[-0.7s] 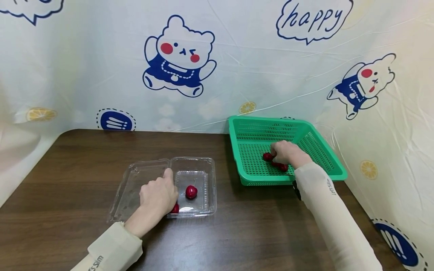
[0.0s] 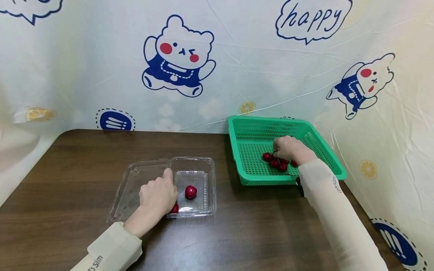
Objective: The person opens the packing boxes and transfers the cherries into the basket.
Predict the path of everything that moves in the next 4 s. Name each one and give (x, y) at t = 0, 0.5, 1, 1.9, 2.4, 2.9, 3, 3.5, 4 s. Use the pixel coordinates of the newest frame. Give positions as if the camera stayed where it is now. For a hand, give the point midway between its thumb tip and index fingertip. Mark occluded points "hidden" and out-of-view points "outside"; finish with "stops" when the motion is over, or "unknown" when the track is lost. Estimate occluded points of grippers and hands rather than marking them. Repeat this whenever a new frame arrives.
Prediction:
right hand: (268, 154) (263, 147) (256, 141) (226, 138) (205, 148) (192, 164) (190, 167) (184, 180) (182, 190)

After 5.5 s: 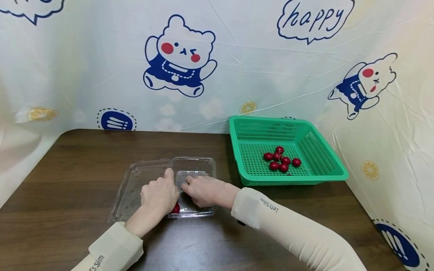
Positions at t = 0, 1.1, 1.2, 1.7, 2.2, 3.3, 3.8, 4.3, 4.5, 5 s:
dark red cherry: hidden (200, 170) (201, 167) (206, 155) (213, 144) (241, 132) (252, 129) (262, 132) (266, 133) (276, 135)
right hand: (183, 194) (192, 173) (192, 170) (197, 158) (204, 147) (233, 135) (244, 131) (255, 133) (258, 135) (267, 137)

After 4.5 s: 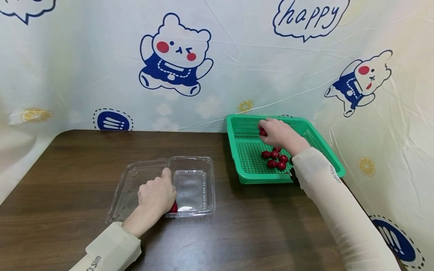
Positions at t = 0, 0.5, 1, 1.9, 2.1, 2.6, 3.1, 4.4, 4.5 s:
dark red cherry: (263, 132) (273, 133) (276, 138) (275, 149) (275, 150) stops
right hand: (255, 134) (264, 136) (269, 142) (270, 153) (270, 155) (270, 154) (270, 152) (258, 139) (256, 137)

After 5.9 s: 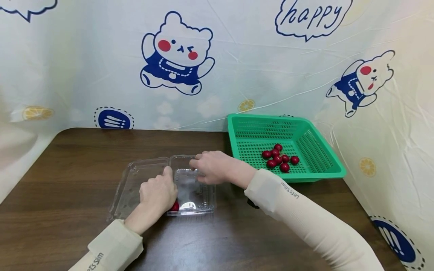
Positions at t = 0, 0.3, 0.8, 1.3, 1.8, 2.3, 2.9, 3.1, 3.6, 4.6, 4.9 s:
dark red cherry: (175, 205) (175, 205) (175, 205) (175, 205) (180, 196) (180, 190) hidden hidden hidden hidden hidden
right hand: (189, 174) (183, 183) (177, 196) (172, 203) (172, 204) (175, 194) (178, 185) (180, 187) stops

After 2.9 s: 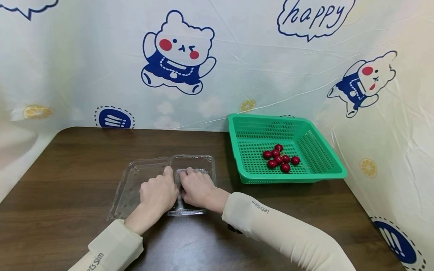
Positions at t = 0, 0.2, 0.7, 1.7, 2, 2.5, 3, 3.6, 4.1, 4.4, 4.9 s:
dark red cherry: hidden hidden hidden hidden hidden hidden hidden (200, 163) (210, 152) (214, 147) (225, 137)
right hand: (178, 185) (181, 187) (184, 188) (183, 190) (183, 189) (183, 183) (186, 179) (193, 165) (201, 154) (205, 150) (217, 141)

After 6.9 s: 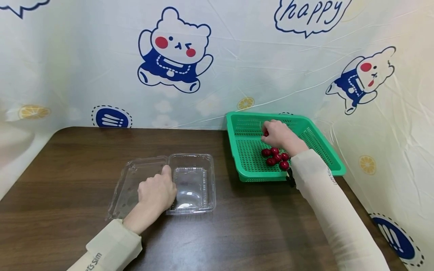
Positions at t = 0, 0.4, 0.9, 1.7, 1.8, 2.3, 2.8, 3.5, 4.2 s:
dark red cherry: (267, 132) (269, 136) (270, 146) (272, 148) (272, 148) (274, 148) hidden hidden hidden
right hand: (258, 136) (262, 140) (262, 150) (263, 152) (263, 152) (267, 151) (267, 150) (266, 152) (264, 148)

